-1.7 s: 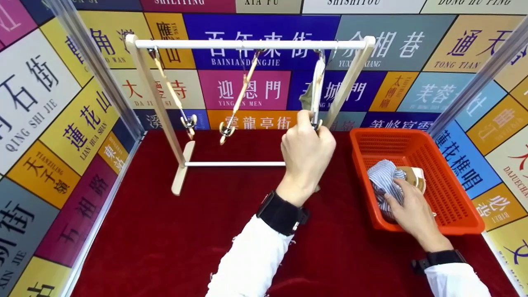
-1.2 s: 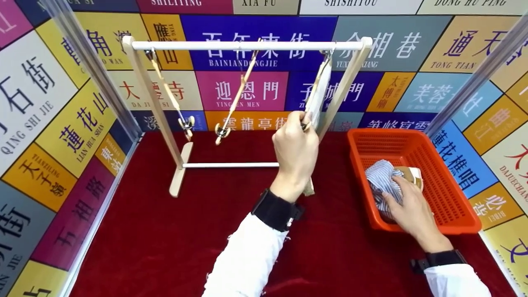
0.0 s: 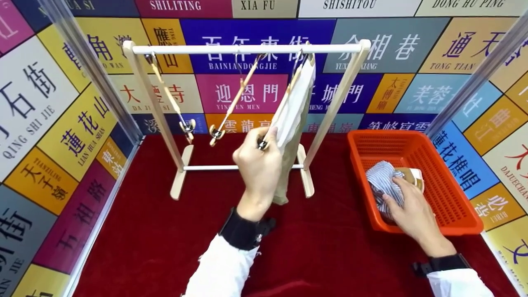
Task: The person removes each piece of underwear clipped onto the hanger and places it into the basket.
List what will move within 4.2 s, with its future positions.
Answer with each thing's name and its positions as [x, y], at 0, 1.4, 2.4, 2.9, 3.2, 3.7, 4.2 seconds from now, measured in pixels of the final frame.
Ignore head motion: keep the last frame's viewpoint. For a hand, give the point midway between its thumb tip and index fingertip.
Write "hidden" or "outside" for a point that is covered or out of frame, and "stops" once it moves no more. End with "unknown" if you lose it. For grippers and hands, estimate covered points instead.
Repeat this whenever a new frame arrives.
wooden clip hanger: [288, 92] [279, 133] [295, 160] [300, 169] [302, 176] [305, 185] [307, 190]
green underwear with white waistband: [291, 132] [278, 173] [286, 195] [291, 203] [293, 209] [295, 218] [295, 221]
left hand: [280, 124] [250, 159] [253, 173] [255, 177] [257, 182] [261, 186] [263, 188]
right hand: [393, 182] [386, 176] [385, 171] [380, 163] [379, 159] [373, 160] [368, 168]

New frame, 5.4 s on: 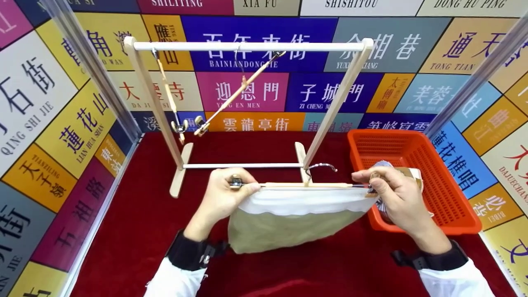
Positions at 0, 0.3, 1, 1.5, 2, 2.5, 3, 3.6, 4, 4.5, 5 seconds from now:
wooden clip hanger: [306, 185] [306, 184] [311, 184] [313, 187] [314, 188] stops
green underwear with white waistband: [295, 219] [295, 216] [261, 229] [261, 230] [263, 231] [262, 232] [262, 232] [262, 230] [261, 232] [258, 240] [258, 244]
left hand: [264, 183] [265, 182] [269, 184] [272, 186] [275, 187] [276, 187] [274, 179] [271, 180] stops
right hand: [370, 172] [370, 170] [374, 169] [369, 168] [349, 180] [350, 188] stops

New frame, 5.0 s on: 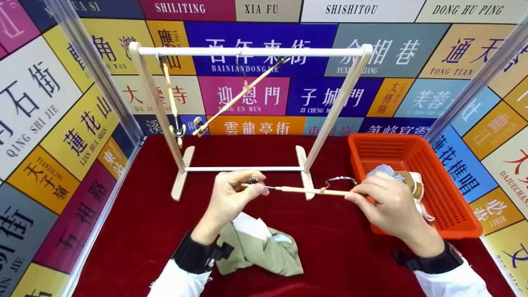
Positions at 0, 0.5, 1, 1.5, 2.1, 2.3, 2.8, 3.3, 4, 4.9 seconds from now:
wooden clip hanger: [318, 191] [316, 195] [316, 196] [308, 187] [293, 170] [287, 168] [280, 163] [275, 159] [271, 154] [271, 150]
left hand: [270, 180] [280, 188] [282, 194] [270, 191] [256, 187] [254, 187] [252, 187] [254, 185] [254, 183] [255, 179]
right hand: [353, 192] [349, 194] [350, 194] [359, 180] [351, 186] [339, 193] [315, 206] [294, 220] [266, 237] [256, 240]

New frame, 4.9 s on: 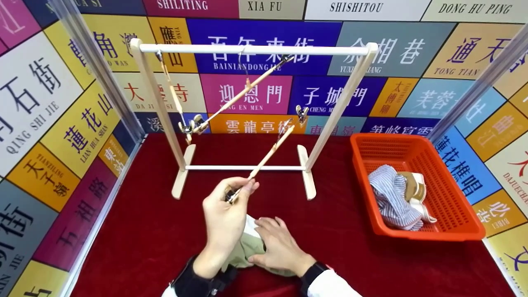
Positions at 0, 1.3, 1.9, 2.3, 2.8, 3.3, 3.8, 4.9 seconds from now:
wooden clip hanger: [273, 150] [271, 129] [281, 110] [285, 93] [289, 85] [292, 88] [294, 91] [290, 89]
green underwear with white waistband: [252, 246] [273, 236] [289, 229] [302, 225] [319, 221] [332, 217] [342, 211] [362, 197]
left hand: [257, 179] [261, 158] [269, 134] [273, 120] [279, 108] [283, 110] [284, 113] [267, 144]
right hand: [257, 239] [291, 223] [311, 215] [325, 212] [343, 209] [356, 206] [367, 201] [392, 187]

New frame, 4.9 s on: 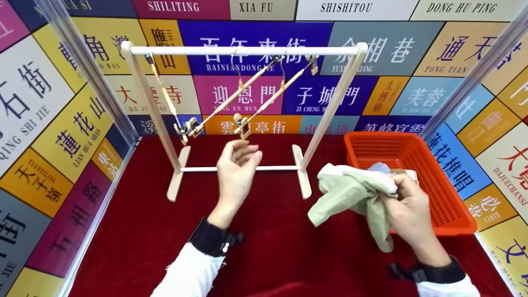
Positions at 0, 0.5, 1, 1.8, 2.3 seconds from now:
green underwear with white waistband: [355, 194] [391, 171] [412, 169] [398, 187] [398, 187]
left hand: [261, 145] [248, 161] [242, 171] [237, 180] [235, 181]
right hand: [385, 184] [421, 162] [441, 160] [410, 182] [411, 185]

